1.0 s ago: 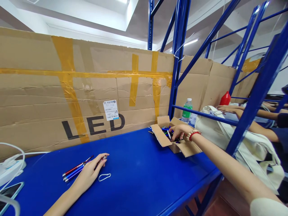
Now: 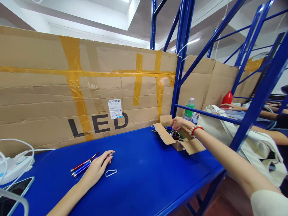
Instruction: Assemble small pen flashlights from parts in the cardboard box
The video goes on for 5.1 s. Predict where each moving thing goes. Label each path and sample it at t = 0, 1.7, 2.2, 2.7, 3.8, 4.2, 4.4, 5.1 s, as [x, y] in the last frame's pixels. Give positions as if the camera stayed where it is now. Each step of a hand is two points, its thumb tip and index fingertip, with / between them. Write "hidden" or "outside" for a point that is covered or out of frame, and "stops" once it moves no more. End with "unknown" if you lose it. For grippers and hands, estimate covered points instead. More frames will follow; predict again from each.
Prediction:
short red flashlight end cap: hidden hidden hidden hidden [129, 148] [126, 148] [126, 152] [125, 157]
left hand: [111, 156]/[114, 153] [110, 157]/[112, 156] [110, 157]/[110, 158] [111, 156]/[111, 158] [110, 157]/[114, 153] stops

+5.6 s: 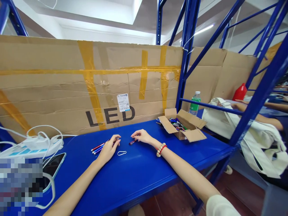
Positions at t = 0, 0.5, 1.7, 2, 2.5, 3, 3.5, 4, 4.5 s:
silver carabiner clip: [122, 153] [122, 153] [122, 153] [122, 153] [122, 153] [122, 153] [123, 153] [123, 143] [124, 140]
red flashlight barrel: hidden hidden [171, 117] [160, 110] [129, 135] [136, 143] [133, 144] [133, 146] [134, 148]
left hand: [120, 140]/[121, 138] [120, 138]/[120, 136] [119, 137]/[120, 136] [119, 138]/[120, 136] [121, 142]/[122, 140] [123, 143]/[123, 145] [125, 155]/[121, 152] [127, 145]/[122, 144] [127, 145]/[122, 141]
right hand: [134, 137]/[130, 137] [172, 118]/[170, 117] [170, 119]/[171, 118] [159, 114]/[159, 113] [125, 136]/[127, 139] [132, 146]/[130, 145] [129, 149]/[127, 146] [123, 146]/[120, 141] [125, 138]/[125, 140]

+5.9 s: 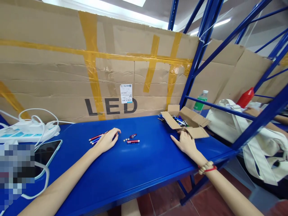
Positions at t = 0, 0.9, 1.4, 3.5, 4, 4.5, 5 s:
red flashlight barrel: [133, 142] [133, 142] [133, 142] [133, 142] [133, 142] [133, 142] [117, 131]
left hand: [118, 134]/[120, 134] [117, 135]/[120, 134] [117, 135]/[120, 135] [118, 136]/[121, 137] [133, 149]/[136, 142] [127, 146]/[134, 142] [117, 132]/[118, 131]
right hand: [172, 135]/[179, 133] [166, 125]/[167, 119] [153, 123]/[153, 121] [174, 114]/[172, 116] [145, 123]/[145, 122] [140, 127]/[140, 126] [132, 128]/[134, 130]

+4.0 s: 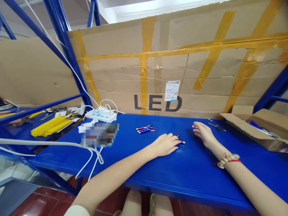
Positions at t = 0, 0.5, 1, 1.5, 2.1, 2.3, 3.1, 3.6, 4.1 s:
short red flashlight end cap: [178, 136] [178, 136] [178, 136] [176, 134] [168, 126] [168, 127] [165, 125] stops
red flashlight barrel: [181, 143] [181, 143] [160, 126] [168, 139] stops
left hand: [179, 148]/[182, 142] [171, 144]/[179, 142] [160, 127]/[162, 126] [175, 145]/[170, 141] [170, 128]/[169, 121] [168, 128]/[172, 126] [165, 124]/[168, 127] [165, 126]/[167, 130] [167, 127]/[167, 128]
right hand: [194, 124]/[194, 124] [187, 128]/[185, 127] [175, 127]/[176, 129] [177, 135]/[176, 135] [172, 129]/[170, 128] [171, 131]/[168, 132] [170, 130]/[168, 126] [168, 132]/[166, 127] [168, 130]/[164, 126]

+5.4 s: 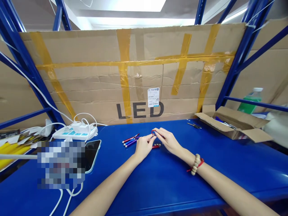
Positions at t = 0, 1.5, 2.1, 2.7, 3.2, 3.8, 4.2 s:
short red flashlight end cap: [153, 133] [155, 128] [157, 139] stops
red flashlight barrel: [156, 146] [156, 146] [155, 145] [148, 133] [151, 137] [148, 134] [150, 134]
silver button battery: hidden [160, 145] [160, 145] [160, 145] [156, 135] [151, 131] [155, 131]
left hand: [155, 137]/[156, 142] [152, 135]/[153, 133] [159, 148]/[157, 147] [150, 134]/[149, 132] [154, 137]/[156, 137] [152, 134]/[151, 133] [152, 135]/[154, 129]
right hand: [156, 134]/[151, 132] [158, 130]/[153, 127] [163, 138]/[160, 137] [163, 145]/[161, 145] [158, 136]/[156, 135] [160, 133]/[159, 133] [160, 132]/[158, 132]

